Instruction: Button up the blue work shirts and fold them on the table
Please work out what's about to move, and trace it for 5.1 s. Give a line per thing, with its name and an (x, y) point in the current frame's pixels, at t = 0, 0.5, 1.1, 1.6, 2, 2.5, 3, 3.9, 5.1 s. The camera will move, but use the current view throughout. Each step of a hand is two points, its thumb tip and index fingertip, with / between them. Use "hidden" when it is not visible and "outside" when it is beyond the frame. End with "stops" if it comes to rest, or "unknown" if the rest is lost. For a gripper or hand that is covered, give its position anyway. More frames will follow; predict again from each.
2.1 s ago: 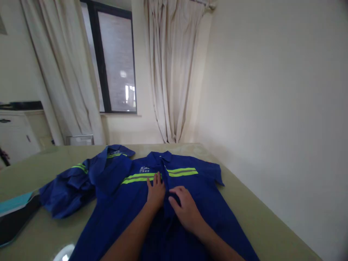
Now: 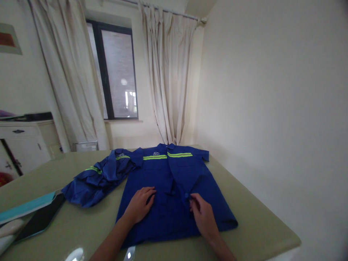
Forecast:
blue work shirt with neon stripes: (170, 187) (170, 191) (169, 191) (169, 192) (169, 199) (171, 191) (166, 195) (125, 164) (124, 164)
left hand: (154, 196)/(157, 192) (185, 227)/(184, 206) (178, 223)/(180, 219) (175, 225)/(179, 226) (180, 220)/(183, 217) (175, 190)/(180, 191) (167, 179)/(172, 183) (119, 169)/(120, 161) (144, 183)/(148, 173)
right hand: (193, 200)/(188, 201) (220, 203)/(218, 200) (220, 203)/(218, 201) (206, 210)/(208, 210) (211, 195)/(210, 194) (223, 183)/(221, 186) (225, 184)/(222, 187) (216, 187)/(216, 192) (167, 198)/(165, 196)

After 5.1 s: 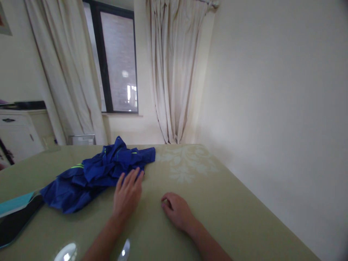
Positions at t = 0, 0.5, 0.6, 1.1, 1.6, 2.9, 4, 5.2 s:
blue work shirt with neon stripes: (117, 164) (117, 164) (117, 165) (141, 199) (158, 213) (160, 200) (162, 196) (164, 197)
left hand: (139, 186)/(144, 174) (118, 183)/(124, 177) (118, 184)/(123, 176) (151, 208)/(160, 209) (142, 187)/(135, 180) (146, 195)/(144, 180) (147, 219)/(156, 216) (149, 180)/(150, 179)
right hand: (165, 205)/(162, 202) (165, 204)/(163, 202) (166, 204)/(163, 202) (191, 175)/(185, 171) (177, 193)/(179, 184) (196, 177)/(198, 185) (221, 173)/(207, 165) (195, 176)/(193, 180)

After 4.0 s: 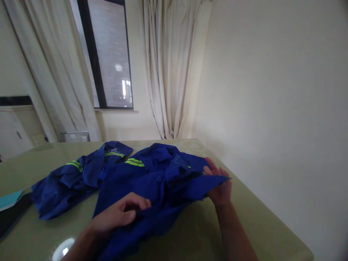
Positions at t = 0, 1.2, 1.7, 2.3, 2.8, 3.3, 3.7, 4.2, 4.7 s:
blue work shirt with neon stripes: (155, 188) (158, 190) (160, 202) (153, 183) (152, 186) stops
left hand: (139, 211)/(149, 208) (144, 174)/(145, 174) (144, 189)/(148, 179) (156, 185)/(157, 178) (159, 229)/(159, 207) (155, 199)/(159, 199) (152, 188)/(154, 193) (147, 196)/(149, 191) (142, 249)/(154, 218)
right hand: (214, 165)/(201, 158) (189, 169)/(188, 174) (204, 210)/(208, 220) (174, 177)/(178, 172) (173, 191)/(180, 193) (154, 224)/(157, 179) (160, 187)/(156, 189) (167, 182)/(165, 188) (165, 184)/(164, 186)

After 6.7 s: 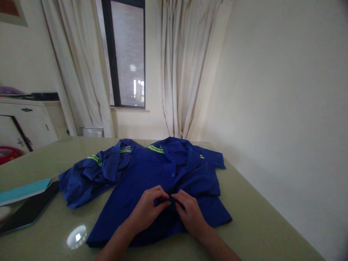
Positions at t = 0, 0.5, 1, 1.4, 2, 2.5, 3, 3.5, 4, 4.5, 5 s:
left hand: (169, 201)/(170, 203) (169, 202)/(169, 200) (170, 200)/(170, 202) (170, 196)/(170, 199) (172, 200)/(170, 202) (170, 202)/(168, 200) (168, 202)/(170, 197) (166, 201)/(169, 198) (165, 204)/(167, 198) (167, 203)/(170, 200) (164, 198)/(162, 199)
right hand: (175, 201)/(167, 198) (177, 202)/(169, 201) (178, 200)/(174, 201) (172, 199)/(173, 199) (172, 200)/(172, 201) (171, 203)/(174, 204) stops

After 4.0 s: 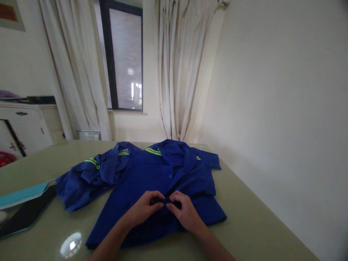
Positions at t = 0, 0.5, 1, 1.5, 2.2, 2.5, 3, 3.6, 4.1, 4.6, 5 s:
left hand: (162, 204)/(164, 199) (164, 203)/(167, 200) (162, 199)/(159, 200) (166, 198)/(165, 200) (164, 216)/(162, 213) (168, 217)/(163, 223) (165, 203)/(169, 201) (166, 196)/(170, 196) (170, 197)/(170, 202) (165, 204)/(171, 207) (168, 203)/(173, 203)
right hand: (168, 203)/(170, 206) (167, 204)/(169, 204) (167, 203)/(171, 204) (168, 202)/(171, 202) (182, 184)/(178, 195) (173, 193)/(175, 193) (178, 189)/(180, 184) (176, 196)/(177, 195) (177, 199)/(168, 200) (174, 197)/(173, 200) (177, 199)/(176, 200)

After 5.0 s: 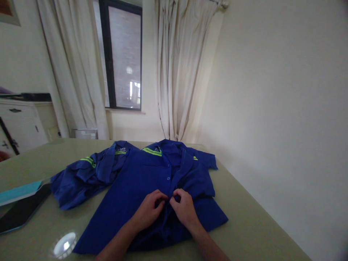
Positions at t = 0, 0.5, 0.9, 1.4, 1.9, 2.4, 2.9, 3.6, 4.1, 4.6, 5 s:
left hand: (165, 202)/(169, 201) (162, 200)/(164, 200) (164, 200)/(170, 198) (162, 200)/(174, 194) (162, 197)/(168, 198) (163, 196)/(168, 199) (164, 197)/(167, 196) (160, 195)/(164, 188) (161, 211)/(168, 196) (164, 185)/(166, 188) (164, 182)/(167, 182)
right hand: (173, 198)/(172, 199) (171, 199)/(169, 199) (171, 202)/(167, 198) (169, 198)/(167, 197) (168, 195)/(166, 198) (168, 200)/(166, 200) (169, 197)/(169, 197) (176, 203)/(170, 192) (171, 184)/(176, 186) (174, 182)/(173, 181) (172, 180)/(173, 181)

